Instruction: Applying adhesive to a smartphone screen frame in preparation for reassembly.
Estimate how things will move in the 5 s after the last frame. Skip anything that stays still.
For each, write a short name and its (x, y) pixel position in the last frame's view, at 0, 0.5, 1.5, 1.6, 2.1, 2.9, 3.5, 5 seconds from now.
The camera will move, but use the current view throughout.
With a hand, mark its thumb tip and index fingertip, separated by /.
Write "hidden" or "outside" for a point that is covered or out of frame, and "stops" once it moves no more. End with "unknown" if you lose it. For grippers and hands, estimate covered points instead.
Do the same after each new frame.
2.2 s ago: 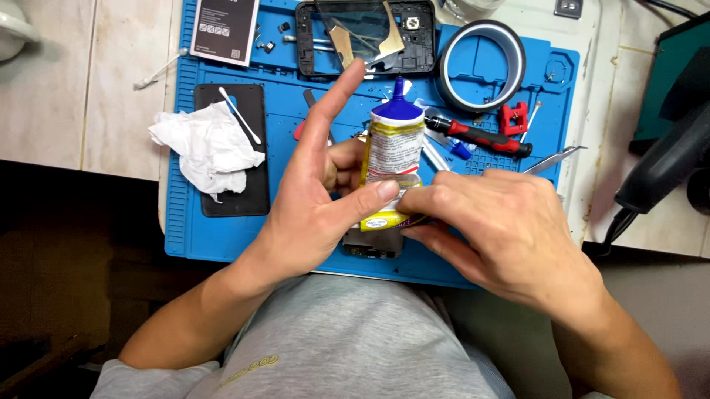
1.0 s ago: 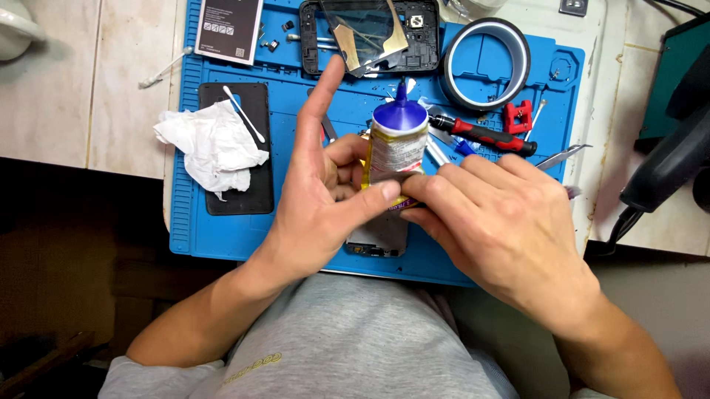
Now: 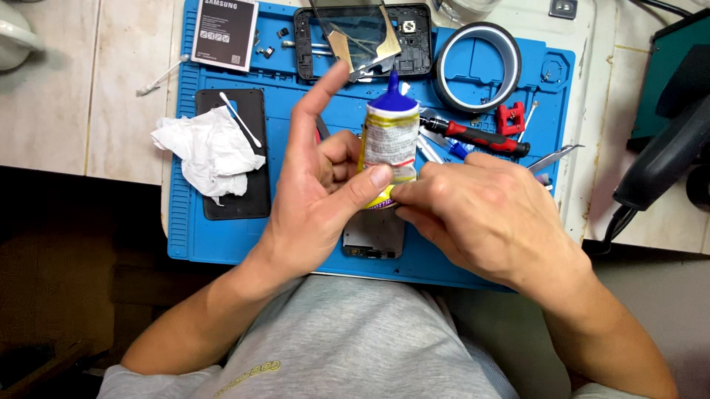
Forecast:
yellow and white glue tube with blue nozzle: (389, 146) (384, 148) (386, 150) (385, 151) (392, 144) (400, 146) (394, 137) (410, 151)
purple, white and green toothbrush: (471, 198) (471, 202) (472, 184) (470, 182) (473, 180) (478, 180) (475, 182) (484, 196)
left hand: (386, 171)/(341, 73) (383, 164)/(335, 70) (393, 176)/(326, 47) (381, 178)/(320, 49) (388, 167)/(304, 38) (393, 172)/(300, 53) (383, 156)/(301, 50) (400, 176)/(349, 70)
right hand: (403, 208)/(401, 194) (390, 214)/(400, 197) (397, 206)/(402, 194) (396, 205)/(402, 191) (400, 198)/(402, 183) (404, 202)/(408, 192) (391, 206)/(407, 180) (403, 207)/(417, 193)

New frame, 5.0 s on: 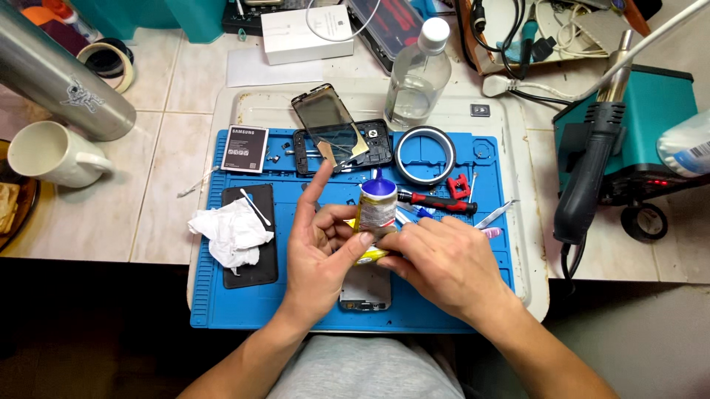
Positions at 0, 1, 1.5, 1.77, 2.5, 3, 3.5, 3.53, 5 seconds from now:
yellow and white glue tube with blue nozzle: (376, 215) (378, 207) (378, 206) (379, 204) (347, 202) (327, 193) (331, 193) (330, 193) (345, 206)
purple, white and green toothbrush: (437, 243) (443, 237) (439, 236) (435, 236) (441, 237) (480, 198) (467, 202) (466, 201) (444, 179)
left hand: (370, 233)/(327, 166) (368, 229)/(329, 162) (365, 228)/(326, 165) (366, 226)/(331, 165) (339, 218)/(309, 165) (323, 213)/(287, 162) (327, 211)/(294, 165) (327, 211)/(295, 165) (340, 223)/(316, 187)
right hand: (377, 258)/(388, 247) (380, 246)/(395, 240) (381, 249)/(408, 226) (384, 251)/(411, 239) (410, 236)/(407, 236) (477, 196)/(480, 184) (467, 205)/(468, 200) (466, 204)/(466, 202) (457, 207)/(467, 194)

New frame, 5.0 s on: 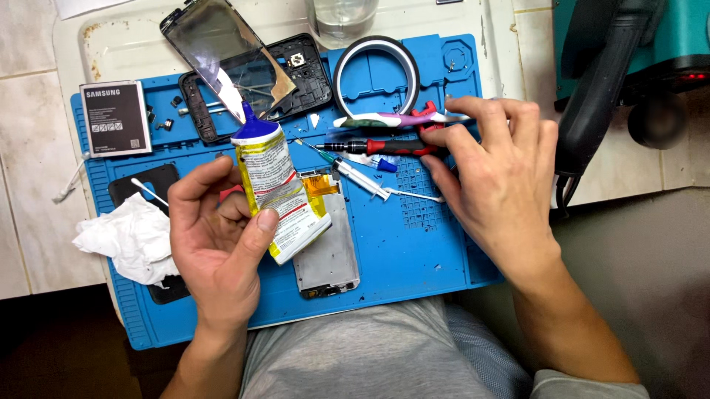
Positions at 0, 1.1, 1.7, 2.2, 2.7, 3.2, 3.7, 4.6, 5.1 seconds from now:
yellow and white glue tube with blue nozzle: (274, 186) (286, 193) (285, 191) (287, 176) (291, 170) (300, 168) (296, 180) (285, 184) (279, 179)
red and black screwdriver: (383, 146) (389, 188) (346, 230) (346, 208) (336, 227) (339, 229) (329, 241) (338, 248) (332, 252)
left hand: (270, 214)/(225, 168) (278, 222)/(228, 170) (271, 224)/(237, 177) (253, 210)/(231, 172) (249, 223)/(247, 165) (318, 264)/(282, 222) (320, 264)/(287, 245) (304, 224)/(286, 153) (302, 217)/(275, 148)
right hand: (426, 151)/(437, 134) (404, 203)/(399, 167) (337, 236)/(336, 234) (356, 204)/(367, 194) (331, 235)/(349, 212) (345, 230)/(356, 221) (337, 242)/(329, 241) (345, 243)/(342, 245) (330, 252)/(331, 241)

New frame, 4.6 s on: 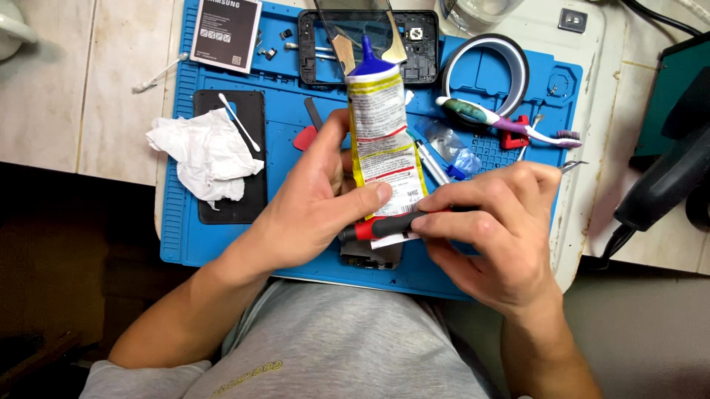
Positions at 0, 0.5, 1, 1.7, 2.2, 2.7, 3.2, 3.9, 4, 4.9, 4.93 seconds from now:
yellow and white glue tube with blue nozzle: (383, 144) (376, 139) (388, 140) (404, 139) (410, 138) (406, 144) (401, 144) (398, 148) (401, 146) (410, 148) (410, 147)
red and black screwdriver: (413, 222) (402, 224) (398, 217) (411, 203) (412, 205) (413, 202) hidden hidden hidden (425, 191) (424, 192)
left hand: (391, 188)/(387, 116) (387, 181)/(377, 108) (398, 201)/(393, 121) (402, 212)/(390, 103) (407, 211)/(395, 111) (396, 195)/(394, 112) (404, 188)/(396, 113) (396, 191)/(392, 120) (397, 186)/(396, 117) (418, 199)/(411, 103) (418, 199)/(411, 105)
right hand: (420, 219)/(419, 219) (400, 223)/(405, 213) (404, 220)/(406, 200) (409, 208)/(415, 186) (418, 202)/(418, 202) (406, 207)/(417, 186) (408, 209)/(417, 175) (398, 207)/(416, 182) (402, 205)/(419, 183) (406, 199)/(426, 178) (407, 200)/(427, 178)

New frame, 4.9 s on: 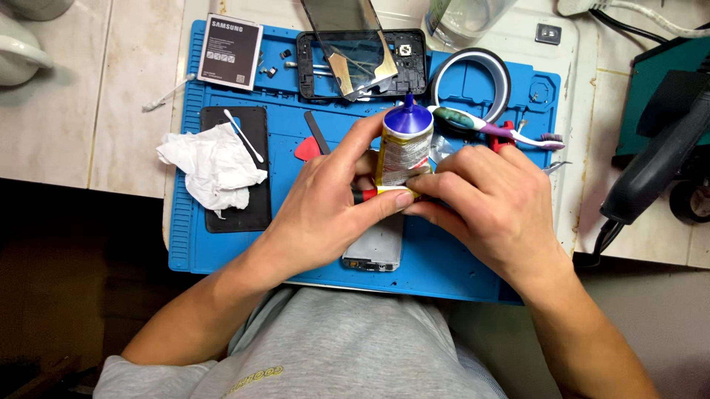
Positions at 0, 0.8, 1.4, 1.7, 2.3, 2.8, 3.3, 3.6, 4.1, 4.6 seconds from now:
yellow and white glue tube with blue nozzle: (405, 151) (407, 147) (409, 146) (409, 147) (408, 142) (404, 142) (413, 156) (411, 162) (413, 181) (415, 185)
red and black screwdriver: (419, 192) hidden hidden (417, 185) (415, 183) (414, 183) (419, 190) (418, 195) (421, 211) (418, 219)
left hand: (414, 197)/(404, 112) (407, 178)/(401, 121) (402, 167)/(401, 105) (407, 175)/(400, 113) (401, 167)/(395, 115) (395, 166)/(391, 113) (414, 196)/(404, 126) (410, 191)/(406, 123) (408, 224)/(412, 143) (407, 230)/(408, 147)
right hand: (404, 200)/(422, 180) (403, 200)/(436, 186) (405, 199)/(434, 186) (409, 199)/(441, 187) (409, 197)/(445, 181) (402, 190)/(455, 189) (414, 200)/(446, 196) (415, 203)/(435, 207) (414, 220)/(452, 233) (420, 220)/(454, 242)

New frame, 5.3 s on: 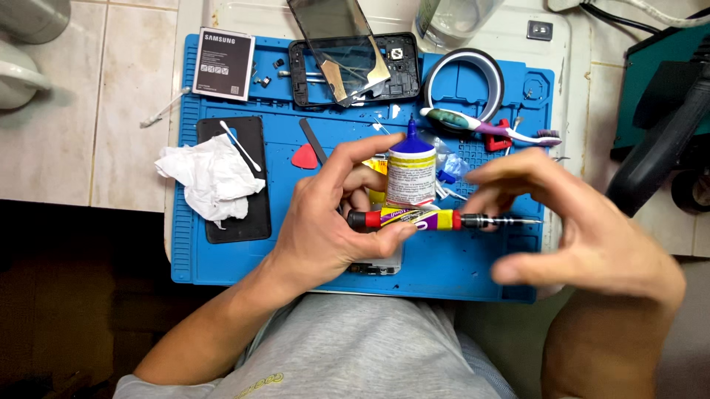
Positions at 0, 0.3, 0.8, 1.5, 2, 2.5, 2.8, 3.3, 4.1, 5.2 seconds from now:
yellow and white glue tube with blue nozzle: (410, 180) (438, 195) (452, 204) (483, 253) (452, 273) (449, 279) (449, 279) (450, 282) (444, 286) (441, 285)
red and black screwdriver: (438, 221) (471, 240) (498, 251) (538, 276) (483, 299) (478, 306) (479, 305) (476, 310) (467, 318) (462, 316)
left hand: (411, 232)/(392, 141) (435, 249)/(420, 158) (456, 254)/(426, 168) (386, 267)/(364, 198) (362, 294)/(364, 181) (370, 286)/(363, 178) (369, 284)/(366, 176) (369, 288)/(366, 171) (372, 288)/(365, 173) (367, 290)/(362, 176)
right hand: (495, 279)/(473, 177) (453, 268)/(452, 150) (461, 212)/(463, 172) (460, 260)/(454, 232) (430, 285)/(422, 265) (429, 286)/(426, 269) (427, 287)/(428, 269) (426, 287)/(425, 271) stops

